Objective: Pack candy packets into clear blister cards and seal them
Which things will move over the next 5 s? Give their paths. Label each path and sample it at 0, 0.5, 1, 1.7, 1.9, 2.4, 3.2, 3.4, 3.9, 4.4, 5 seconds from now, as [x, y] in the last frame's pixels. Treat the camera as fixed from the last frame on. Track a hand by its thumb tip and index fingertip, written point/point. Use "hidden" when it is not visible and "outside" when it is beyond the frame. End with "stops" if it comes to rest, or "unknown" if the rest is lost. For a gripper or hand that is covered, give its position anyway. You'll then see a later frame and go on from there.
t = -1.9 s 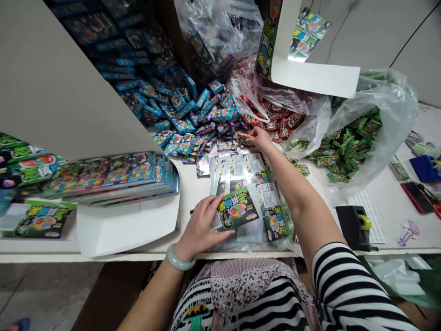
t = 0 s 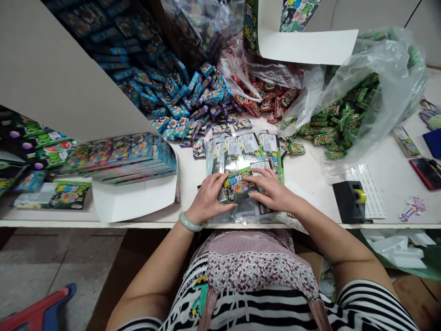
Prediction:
clear sleeve with green and black printed card: [236, 187] [228, 181] [218, 180] [234, 187] [235, 191] [234, 190] [204, 191] [202, 189] [220, 186] [224, 185] [233, 188]
purple candy packet: [242, 124] [237, 125] [254, 157] [265, 173] [265, 187] hidden hidden hidden hidden hidden hidden
blue candy packet: [178, 131] [178, 131] [178, 131] [178, 131] [178, 131] [178, 131] [184, 129] [223, 139] [267, 168] [263, 174] [274, 170]
left hand: [234, 204]/[228, 172] [226, 197]/[215, 166] [221, 196]/[207, 167] [231, 206]/[225, 173] [232, 209]/[228, 176] [234, 209]/[227, 176] [210, 215]/[190, 177] [208, 211]/[187, 177] [223, 203]/[210, 172] [226, 204]/[215, 174] [230, 206]/[223, 175]
right hand: [252, 195]/[244, 180] [235, 129]/[247, 118] [253, 167]/[249, 151] [267, 188]/[263, 177] [268, 200]/[260, 191] [254, 199]/[249, 191] [192, 132]/[189, 128] [221, 147]/[221, 144] [266, 180]/[263, 168] [260, 179]/[264, 166] [275, 175]/[277, 155]

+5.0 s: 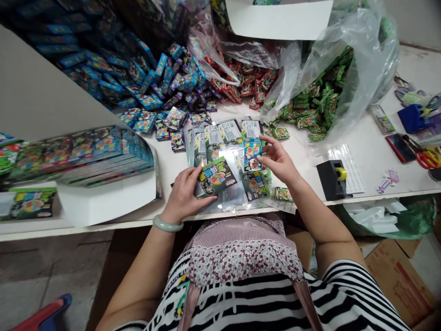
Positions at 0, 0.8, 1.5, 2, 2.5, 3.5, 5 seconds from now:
clear sleeve with green and black printed card: [214, 177] [216, 178] [230, 202] [228, 209] [227, 203] [223, 205] [221, 207]
blue candy packet: [254, 154] [232, 166] [225, 181] [222, 189] [225, 183] [220, 188] [217, 185]
left hand: [214, 195]/[202, 165] [219, 195]/[205, 167] [227, 198]/[217, 178] [223, 206]/[218, 184] [220, 201]/[215, 183] [218, 183]/[214, 185] [219, 195]/[216, 189]
right hand: [255, 159]/[256, 138] [235, 176]/[230, 165] [236, 186]/[231, 182] [231, 194]/[227, 191] [242, 186]/[241, 179] [226, 185]/[232, 184] [224, 182]/[226, 184]

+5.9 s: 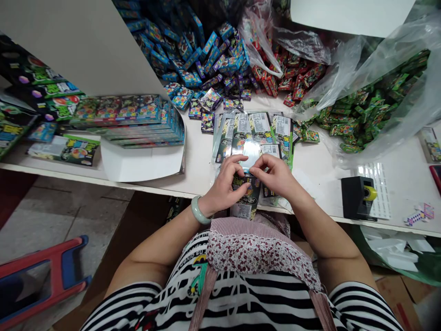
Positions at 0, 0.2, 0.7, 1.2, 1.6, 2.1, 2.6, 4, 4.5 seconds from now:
clear sleeve with green and black printed card: [245, 194] [247, 195] [247, 197] [246, 197] [245, 198] [245, 198] [240, 183] hidden [249, 199]
white sticker sheet: [303, 211] [303, 211] [303, 211] [303, 211] [303, 211] [303, 211] [303, 211] [347, 159] [330, 175]
left hand: [247, 183]/[242, 178] [247, 182]/[243, 179] [240, 178]/[237, 176] [237, 179]/[234, 176] [238, 179]/[235, 178] [243, 180]/[239, 177] [237, 158]/[234, 152] [327, 150]/[324, 145] [319, 158]/[317, 144]
right hand: [249, 169]/[255, 172] [252, 173]/[255, 178] [261, 180]/[258, 180] [250, 178]/[247, 177] [252, 179]/[247, 178] [258, 179]/[256, 181] [306, 178]/[304, 171] [355, 159]/[354, 163] [334, 169]/[338, 162]

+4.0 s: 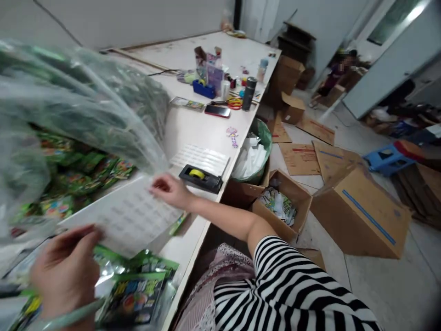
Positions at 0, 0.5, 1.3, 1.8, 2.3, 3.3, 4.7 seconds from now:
white sticker sheet: [125, 216] [128, 252] [97, 287] [109, 308] [107, 310] [114, 314] [114, 324]
left hand: [113, 224]/[102, 227] [101, 258]/[79, 251] [63, 317]/[65, 314] [82, 312]/[79, 316] [81, 314]/[80, 317] [89, 312]/[86, 311] [89, 316]/[92, 319]
right hand: [145, 191]/[156, 187] [137, 229]/[131, 220] [138, 251]/[137, 248] [123, 278]/[139, 259] [125, 273]/[144, 257] [127, 284]/[130, 264] [134, 277]/[151, 266]

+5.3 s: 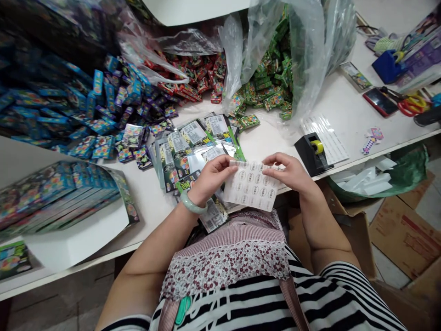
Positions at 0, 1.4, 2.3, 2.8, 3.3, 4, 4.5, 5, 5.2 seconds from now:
clear sleeve with green and black printed card: [208, 211] [208, 211] [208, 211] [208, 211] [208, 211] [191, 215] [187, 214] [185, 214] [184, 218]
blue candy packet: hidden hidden hidden hidden hidden hidden [179, 192] [185, 190] [188, 189]
white sticker sheet: [252, 185] [272, 177] [272, 170] [270, 176] stops
left hand: [239, 168]/[234, 166] [263, 177]/[270, 175] [263, 179]/[270, 175] [263, 179]/[270, 175] [194, 174]/[191, 158] [190, 193]/[185, 186] [181, 193]/[183, 188] [191, 189]/[181, 187] [196, 204]/[191, 190]
right hand: [265, 169]/[266, 164] [282, 170]/[277, 166] [288, 162]/[288, 164] [298, 161]/[298, 163] [233, 180]/[229, 166] [185, 181]/[191, 181] [182, 185]/[188, 182] [183, 185]/[189, 181] [186, 192]/[194, 187]

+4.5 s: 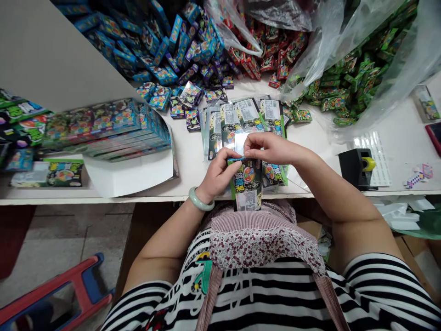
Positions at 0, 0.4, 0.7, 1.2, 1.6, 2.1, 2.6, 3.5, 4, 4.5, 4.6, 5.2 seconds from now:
clear sleeve with green and black printed card: [247, 184] [245, 183] [244, 187] outside [40, 114] [79, 107] stops
blue candy packet: [236, 161] [241, 161] [244, 162] [22, 65] hidden hidden hidden hidden hidden hidden hidden hidden
green and black printed card: [273, 171] [273, 171] [273, 171] [273, 171] [273, 171] [273, 171] [274, 158] [283, 168] [339, 164] [350, 173] [356, 168] [385, 170]
clear plastic sleeve: [245, 160] [245, 160] [245, 160] [245, 160] [245, 160] [245, 160] [245, 160] [241, 156] [243, 140] [253, 152] [253, 147] [262, 143]
left hand: [240, 163]/[238, 159] [245, 162]/[237, 157] [249, 178]/[244, 164] [17, 119]/outside [150, 137]/[140, 116] [243, 173]/[236, 146] [243, 167]/[238, 151] [248, 154]/[247, 156] [263, 141]/[263, 143] [275, 145]/[278, 146] [263, 150]/[265, 149] [266, 147]/[269, 133]
right hand: [242, 156]/[248, 155] [241, 156]/[247, 154] [244, 164]/[249, 161] [258, 136]/[259, 135] [260, 144]/[261, 142] [254, 148]/[254, 123] [263, 160]/[274, 134] [269, 147]/[269, 135] [276, 133]/[278, 121] [303, 150]/[317, 155] [311, 148]/[322, 154] [313, 133]/[325, 144]

